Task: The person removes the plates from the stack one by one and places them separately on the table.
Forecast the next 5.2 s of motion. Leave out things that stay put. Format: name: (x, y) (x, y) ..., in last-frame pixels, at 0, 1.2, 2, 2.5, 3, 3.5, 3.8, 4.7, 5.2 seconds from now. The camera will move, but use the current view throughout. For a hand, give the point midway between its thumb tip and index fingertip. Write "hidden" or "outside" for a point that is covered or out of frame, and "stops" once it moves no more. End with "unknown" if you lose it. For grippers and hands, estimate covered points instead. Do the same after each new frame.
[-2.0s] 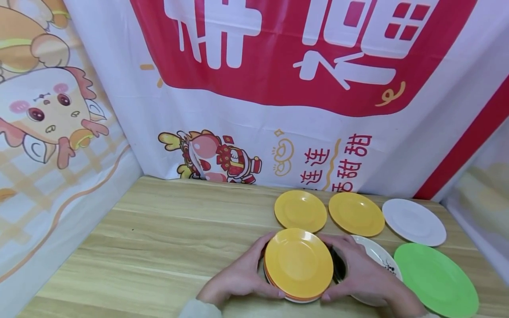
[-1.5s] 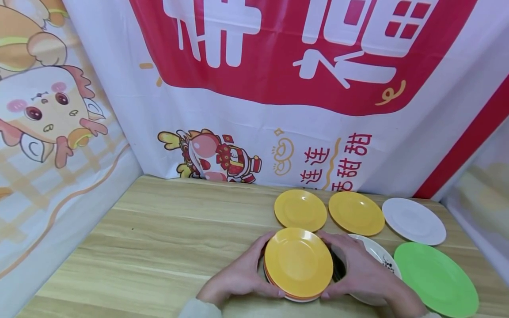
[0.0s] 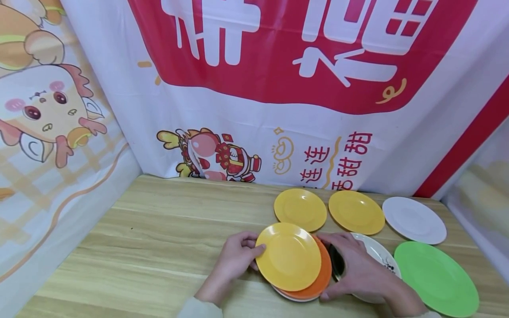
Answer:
yellow plate: (288, 256) (272, 239) (244, 210) (240, 208) (242, 207) (247, 207) stops
left hand: (261, 243) (244, 228) (218, 209) (215, 206) (218, 205) stops

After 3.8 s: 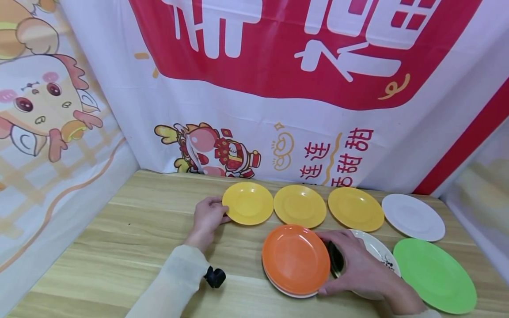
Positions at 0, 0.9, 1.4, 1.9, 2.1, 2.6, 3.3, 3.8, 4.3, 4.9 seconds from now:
left hand: (222, 202) (220, 202) (220, 201) (221, 202) (221, 201) (222, 195) (252, 220) (266, 241) (266, 246) (265, 246)

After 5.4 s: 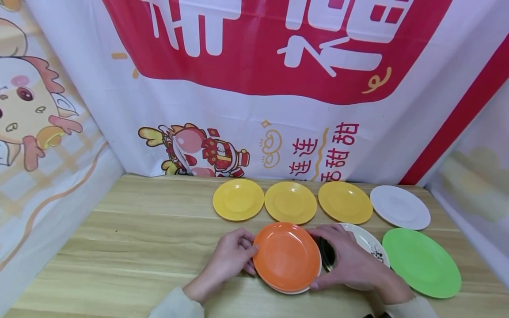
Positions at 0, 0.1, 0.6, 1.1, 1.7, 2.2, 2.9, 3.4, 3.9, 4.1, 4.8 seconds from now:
orange plate: (286, 256) (286, 256) (283, 255) (282, 254) (271, 246) (254, 245) (222, 248) stops
left hand: (256, 245) (255, 244) (252, 244) (249, 243) (237, 239) (222, 239) (191, 243) stops

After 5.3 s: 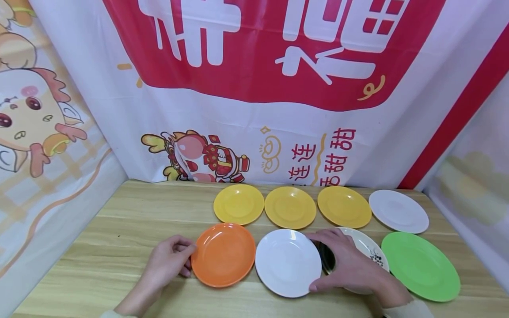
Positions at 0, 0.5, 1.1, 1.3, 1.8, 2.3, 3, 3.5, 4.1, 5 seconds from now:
white plate: (288, 262) (288, 262) (288, 262) (288, 262) (288, 262) (291, 263) (290, 258) (287, 256) (283, 250) (207, 203)
left hand: (192, 245) (195, 234) (240, 261) (253, 275) (267, 290) (268, 288) (267, 275) (260, 262) (257, 252) (181, 212)

